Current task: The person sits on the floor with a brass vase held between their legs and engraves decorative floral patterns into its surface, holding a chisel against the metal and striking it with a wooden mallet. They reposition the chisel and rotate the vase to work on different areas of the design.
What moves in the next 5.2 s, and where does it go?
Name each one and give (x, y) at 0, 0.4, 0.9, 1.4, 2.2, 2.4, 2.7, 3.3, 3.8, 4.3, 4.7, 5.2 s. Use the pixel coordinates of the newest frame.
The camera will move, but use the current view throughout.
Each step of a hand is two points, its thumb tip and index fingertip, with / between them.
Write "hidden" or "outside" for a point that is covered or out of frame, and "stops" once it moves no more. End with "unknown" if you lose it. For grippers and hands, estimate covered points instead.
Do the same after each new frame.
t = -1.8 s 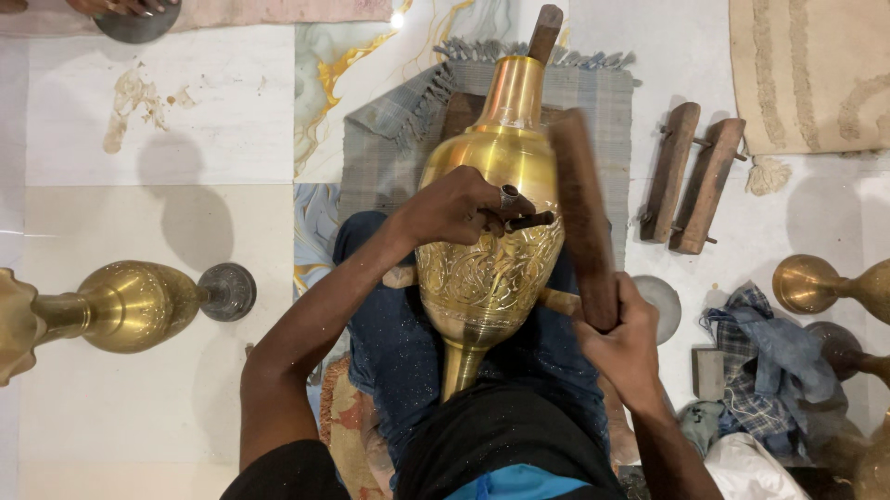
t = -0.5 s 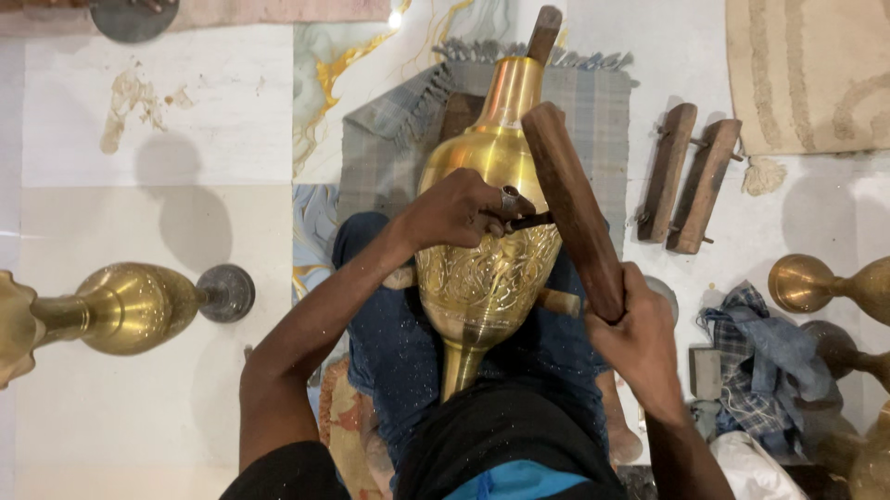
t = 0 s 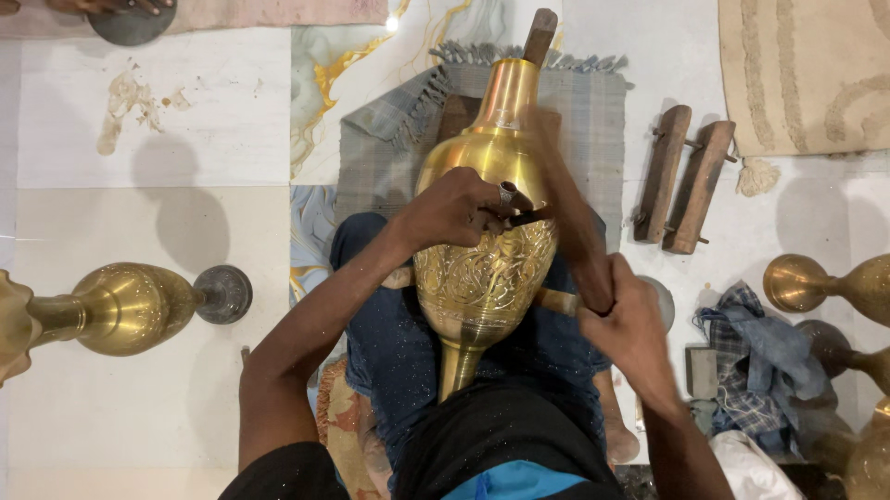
wooden mallet: (574, 211) (605, 201) (563, 205) (569, 201) (616, 195) (640, 193) (605, 202) (601, 224) (610, 289) (604, 295) (598, 284) (642, 283)
small metal chisel: (524, 218) (523, 219) (518, 216) (520, 214) (535, 210) (542, 210) (543, 206) (540, 203) (546, 184) (545, 233) (542, 250) (545, 255)
left hand: (490, 230)/(520, 210) (493, 226)/(527, 209) (488, 227)/(526, 205) (488, 219)/(524, 206) (497, 217)/(537, 200) (504, 213)/(537, 201) (506, 213)/(541, 197) (507, 208)/(535, 195) (527, 214)/(546, 175) (506, 238)/(547, 220) (508, 247)/(550, 239) (507, 247)/(548, 246)
right hand: (581, 302)/(591, 278) (575, 298)/(592, 277) (577, 294)/(594, 271) (579, 294)/(598, 274) (590, 291)/(607, 267) (597, 290)/(616, 270) (600, 291)/(617, 271) (599, 311)/(619, 288) (566, 361)/(582, 344) (561, 363)/(578, 343) (560, 354)/(579, 335) (565, 335)/(587, 322)

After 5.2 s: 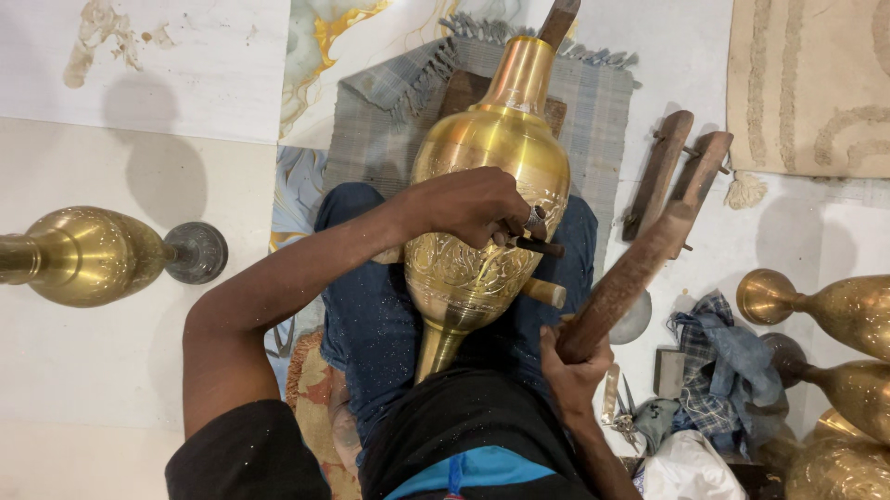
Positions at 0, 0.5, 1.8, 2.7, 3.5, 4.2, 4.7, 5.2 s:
wooden mallet: (624, 283) (617, 284) (638, 272) (569, 237) (615, 233) (551, 214) (532, 215) (580, 207)
small metal chisel: (535, 246) (536, 247) (536, 242) (518, 237) (505, 232) (497, 228) (490, 226) (497, 224)
left hand: (498, 234)/(539, 237) (495, 232)/(531, 238) (495, 233)/(537, 238) (478, 234)/(512, 230) (463, 225)/(512, 219) (452, 219)/(491, 218) (456, 221)/(492, 214) (454, 217)/(504, 210)
right hand: (544, 327)/(566, 316) (547, 336)/(569, 324) (564, 322)/(586, 309) (547, 320)/(569, 298) (554, 307)/(575, 291) (547, 311)/(566, 296) (550, 315)/(568, 292) (554, 295)/(573, 277)

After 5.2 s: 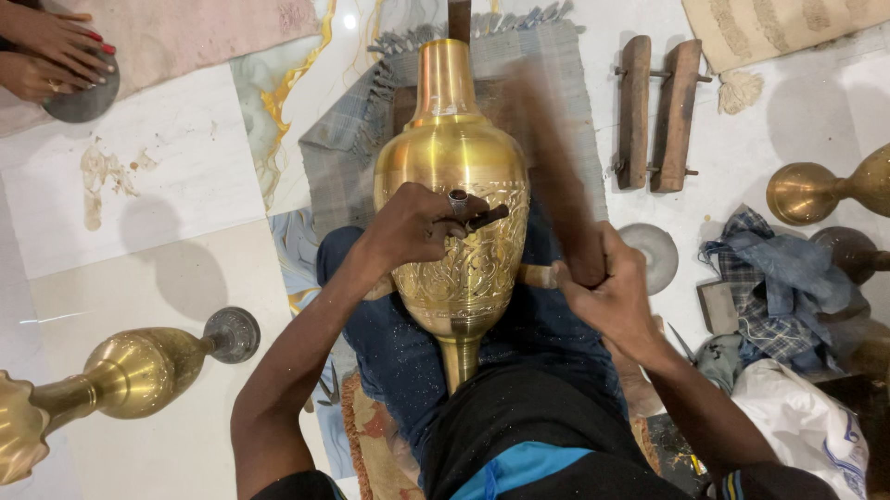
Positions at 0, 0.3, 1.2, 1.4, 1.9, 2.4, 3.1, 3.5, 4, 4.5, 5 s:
wooden mallet: (556, 174) (537, 190) (509, 190) (507, 191) (528, 180) (513, 184) (537, 167) (508, 175) (506, 172) (509, 147) (489, 160)
small metal chisel: (484, 218) (481, 222) (477, 220) (477, 220) (480, 217) (478, 217) (479, 209) (477, 208) (475, 208) stops
left hand: (441, 226)/(484, 203) (438, 231)/(475, 209) (438, 224)/(481, 206) (442, 225)/(480, 207) (441, 223)/(481, 200) (444, 233)/(472, 207) (439, 224)/(478, 195) (440, 225)/(477, 196) (437, 223)/(471, 195) stops
right hand: (562, 268)/(574, 244) (559, 281)/(569, 251) (560, 281)/(567, 261) (568, 276)/(573, 254) (553, 274)/(562, 250) (564, 268)/(580, 241) (561, 262)/(570, 233) (565, 262)/(579, 237) (567, 255)/(585, 236) (565, 247)/(575, 223) (563, 245)/(563, 214)

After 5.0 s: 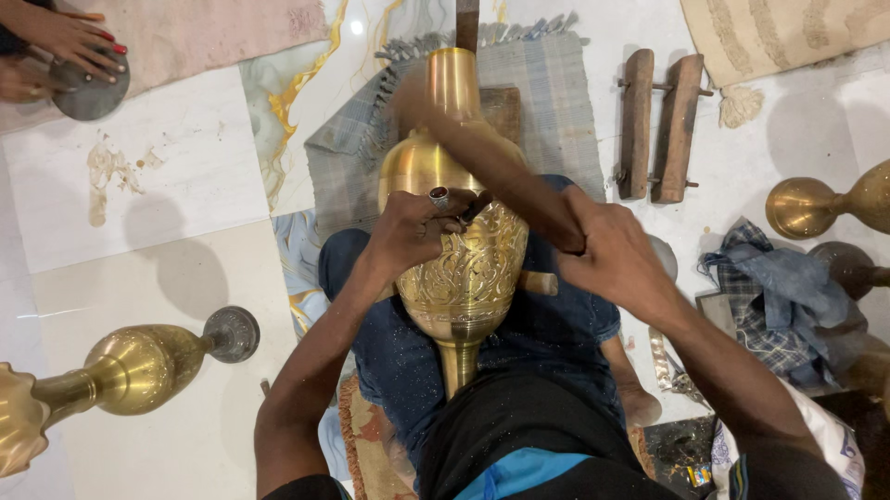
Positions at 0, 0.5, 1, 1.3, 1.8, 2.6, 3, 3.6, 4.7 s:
wooden mallet: (492, 167) (484, 168) (522, 122) (477, 176) (493, 177) (532, 147) (480, 159) (463, 175) (494, 185)
small metal chisel: (474, 208) (471, 209) (469, 205) (465, 211) (464, 204) (463, 212) (464, 212) (463, 218) (450, 210)
left hand: (437, 220)/(471, 196) (436, 221)/(466, 201) (431, 220)/(462, 203) (434, 214)/(463, 195) (432, 215)/(461, 192) (435, 231)/(456, 197) (434, 232)/(455, 203) (442, 240)/(459, 209) (433, 222)/(450, 204)

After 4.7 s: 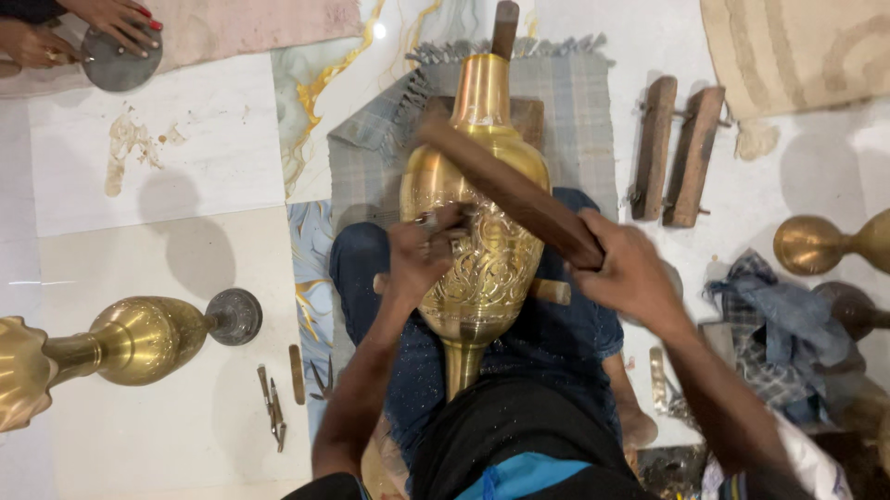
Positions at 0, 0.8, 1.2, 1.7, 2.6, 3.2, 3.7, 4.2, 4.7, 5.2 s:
wooden mallet: (510, 193) (589, 254) (588, 258) (594, 249) (603, 257) (590, 259) (603, 253) (567, 252) (597, 234) (594, 236)
small metal chisel: (464, 214) (324, 273) (387, 157) (390, 156) (395, 153) (321, 221) (513, 205) (520, 243) (528, 244) (529, 246)
left hand: (446, 224)/(465, 208) (348, 267)/(323, 258) (384, 128)/(410, 137) (466, 122)/(492, 139) (396, 136)/(417, 146) (349, 237)/(340, 220) (488, 228)/(508, 205) (473, 260)/(493, 242) (474, 262)/(514, 234) (473, 268)/(491, 245)
right hand: (572, 265)/(577, 237) (559, 304)/(560, 292) (557, 297)/(557, 288) (571, 269)/(556, 288) (586, 294)/(570, 309) (572, 307)/(575, 304) (572, 311)/(583, 297) (573, 311)/(586, 297) (600, 307)/(605, 293) (592, 293)/(602, 283)

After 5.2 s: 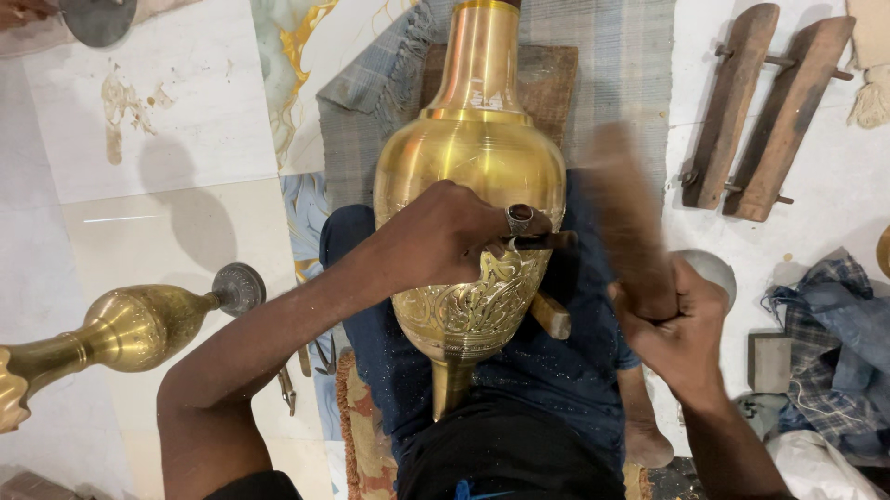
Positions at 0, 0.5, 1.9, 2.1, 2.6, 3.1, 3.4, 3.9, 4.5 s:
wooden mallet: (630, 225) (588, 230) (607, 241) (636, 230) (620, 251) (636, 275) (617, 260) (551, 158) (478, 47)
small metal chisel: (542, 242) (530, 245) (538, 244) (541, 247) (542, 246) (531, 185) (476, 177) (486, 187) (481, 177)
left hand: (475, 264)/(496, 239) (482, 259)/(521, 233) (480, 263)/(518, 236) (478, 263)/(495, 237) (477, 257)/(507, 231) (476, 216)/(520, 174) (474, 202)/(486, 189) (464, 234)/(479, 195) (454, 210)/(474, 185)
right hand: (618, 293)/(633, 283) (611, 299)/(625, 285) (604, 298)/(617, 285) (606, 301)/(619, 296) (630, 327)/(637, 309) (595, 344)/(608, 319) (593, 332)/(613, 306) (622, 257)/(627, 204) (611, 207)/(612, 169)

